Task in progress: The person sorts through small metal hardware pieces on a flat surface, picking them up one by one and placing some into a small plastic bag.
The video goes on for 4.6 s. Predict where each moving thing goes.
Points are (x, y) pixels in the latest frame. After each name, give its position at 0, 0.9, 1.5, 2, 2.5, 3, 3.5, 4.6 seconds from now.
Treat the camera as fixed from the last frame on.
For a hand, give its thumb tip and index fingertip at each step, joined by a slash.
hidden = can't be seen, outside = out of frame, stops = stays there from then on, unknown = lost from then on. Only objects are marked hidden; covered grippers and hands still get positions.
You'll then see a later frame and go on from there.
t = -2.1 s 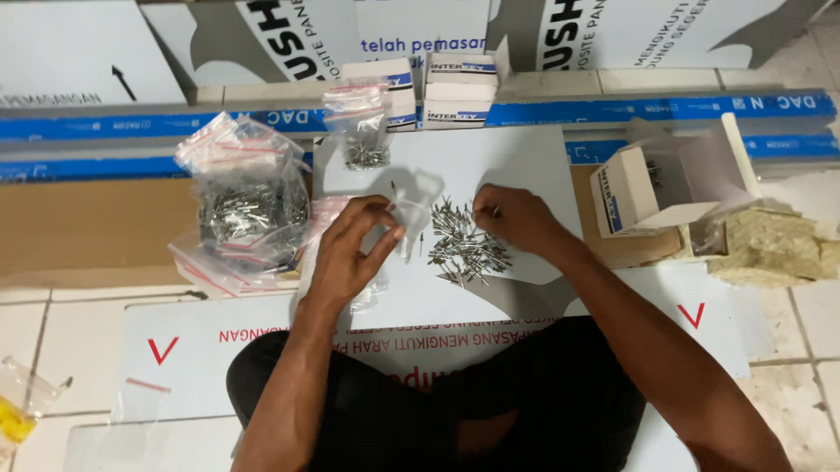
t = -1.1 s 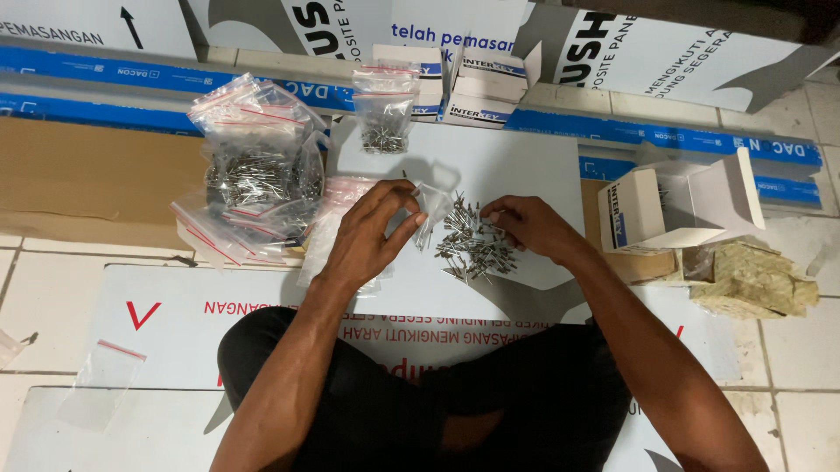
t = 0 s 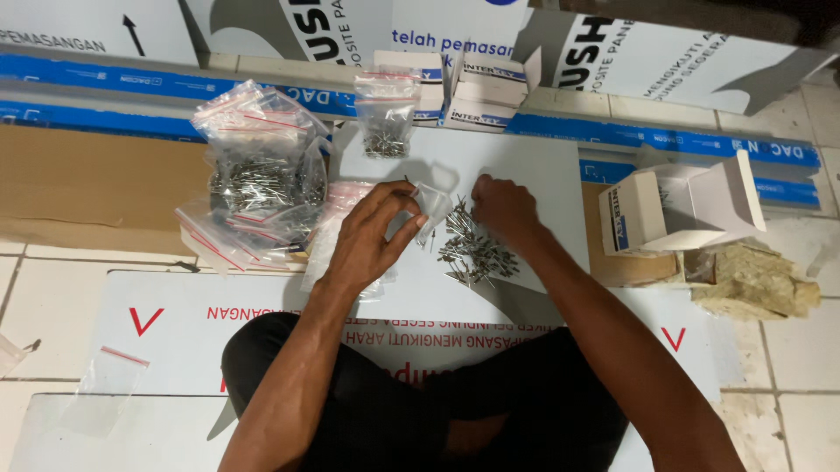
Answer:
right hand: (478, 203)/(477, 200) (467, 214)/(473, 207) (473, 208)/(473, 203) (438, 198)/(433, 190) (476, 221)/(477, 203) (474, 211)/(475, 208) (446, 181)/(446, 168) (488, 212)/(489, 211)

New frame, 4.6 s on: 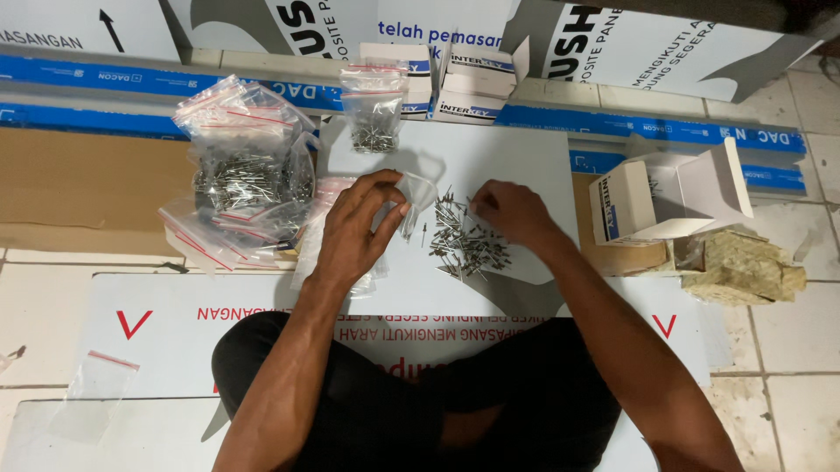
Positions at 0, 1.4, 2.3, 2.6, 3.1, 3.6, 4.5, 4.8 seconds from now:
small clear zip bag with rivets: (415, 202) (413, 201) (419, 197) (418, 199) (436, 187) (424, 186) (419, 185) (417, 188)
metal blind rivet: hidden hidden (460, 173) (423, 184) hidden hidden hidden hidden
metal blind rivet: hidden hidden hidden hidden hidden hidden (464, 150) (423, 168)
left hand: (405, 206)/(399, 203) (403, 205)/(400, 204) (412, 199)/(409, 196) (414, 193)/(414, 190) (424, 183)/(422, 181) (433, 204)/(413, 179) (442, 205)/(418, 151) (439, 201)/(423, 159)
right hand: (476, 205)/(478, 203) (454, 208)/(444, 194) (465, 160)/(463, 153) (426, 182)/(423, 168) (490, 178)/(495, 175) (457, 189)/(452, 185) (472, 133)/(469, 130) (425, 165)/(428, 154)

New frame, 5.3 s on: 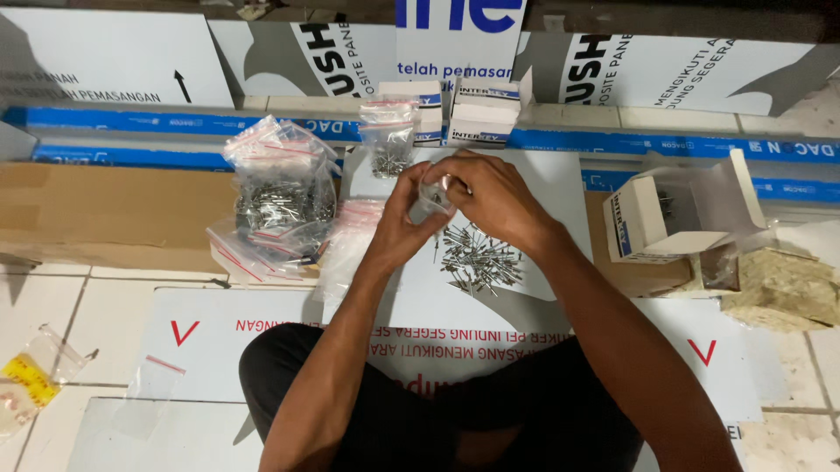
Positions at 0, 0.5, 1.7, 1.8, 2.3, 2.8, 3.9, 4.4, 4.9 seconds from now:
small clear zip bag with rivets: (432, 201) (433, 218) (423, 217) (425, 214) (432, 217) (428, 213) (414, 211) (415, 212) (422, 217)
left hand: (451, 214)/(434, 165) (416, 200)/(440, 200) (402, 200)/(426, 208) (401, 203)/(422, 211) (403, 203)/(413, 204) (402, 204)/(409, 210) (388, 204)/(408, 205) (387, 205)/(409, 205) (395, 206)/(414, 208)
right hand: (453, 184)/(428, 181) (466, 197)/(425, 190) (482, 240)/(489, 239) (486, 237)/(489, 231) (457, 215)/(459, 210) (451, 213)/(464, 219) (471, 222)/(467, 204) (465, 226)/(470, 222) (423, 187)/(426, 188)

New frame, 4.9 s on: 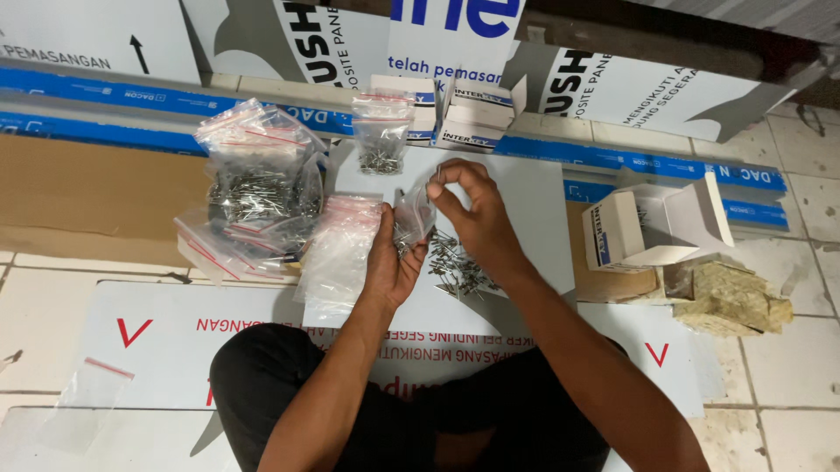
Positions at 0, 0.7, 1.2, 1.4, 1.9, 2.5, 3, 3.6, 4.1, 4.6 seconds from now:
small clear zip bag with rivets: (415, 218) (408, 221) (419, 229) (421, 225) (434, 232) (421, 234) (408, 228) (405, 222) (413, 217) (411, 206)
metal blind rivet: hidden hidden hidden hidden hidden hidden hidden hidden (452, 216) (432, 200)
left hand: (388, 205)/(407, 208) (389, 203)/(401, 207) (399, 204)/(412, 208) (400, 206)/(415, 210) (467, 259)/(430, 182) (446, 242)/(426, 201) (439, 230)/(409, 204) (438, 224)/(408, 200) (443, 223)/(416, 198) (441, 215)/(414, 189)
right hand: (432, 189)/(433, 190) (427, 210)/(420, 207) (438, 227)/(426, 226) (448, 223)/(422, 194) (453, 232)/(426, 211) (435, 224)/(426, 220) (471, 214)/(464, 210) (436, 226)/(444, 228) (466, 212)/(463, 216) (445, 195)/(439, 192)

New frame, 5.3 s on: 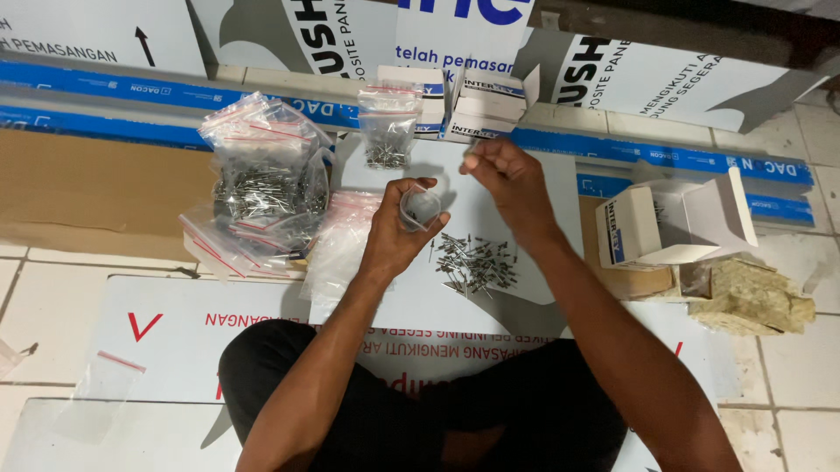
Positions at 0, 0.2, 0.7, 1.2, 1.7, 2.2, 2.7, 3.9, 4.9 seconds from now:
small clear zip bag with rivets: (420, 208) (419, 208) (415, 202) (401, 203) (402, 205) (405, 211) (418, 218) (437, 219) (459, 245)
left hand: (451, 216)/(425, 190) (449, 219)/(422, 191) (444, 210)/(421, 186) (433, 206)/(409, 180) (437, 212)/(410, 185) (437, 221)/(411, 193) (447, 238)/(413, 194) (436, 203)/(436, 192) (451, 234)/(459, 221)
right hand: (464, 159)/(467, 158) (421, 193)/(422, 182) (453, 190)/(446, 186) (448, 197)/(454, 193) (441, 197)/(445, 198) (406, 190)/(404, 182) (440, 217)/(431, 206) (465, 203)/(461, 204) (480, 223)/(478, 222)

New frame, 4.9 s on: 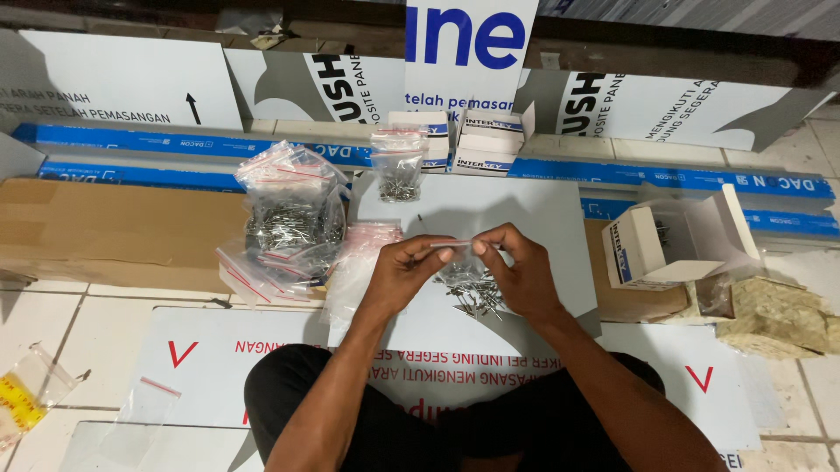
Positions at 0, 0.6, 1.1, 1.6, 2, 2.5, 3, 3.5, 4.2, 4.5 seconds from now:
small clear zip bag with rivets: (458, 264) (460, 237) (443, 168) stops
left hand: (451, 254)/(457, 242) (449, 220)/(453, 211) (409, 264)/(406, 269) (422, 274)/(418, 285) (430, 298)/(429, 304) (399, 284)/(395, 300) (393, 294)/(393, 277) (360, 279)/(373, 263) (388, 280)/(375, 270) (379, 273)/(373, 272)
right hand: (479, 244)/(477, 243) (469, 239)/(469, 233) (452, 165)/(453, 161) (458, 167)/(451, 162) (457, 164)/(461, 157) (424, 240)/(420, 230) (491, 284)/(484, 264) (659, 343)/(645, 326) (656, 338)/(636, 328) (633, 331)/(617, 324)

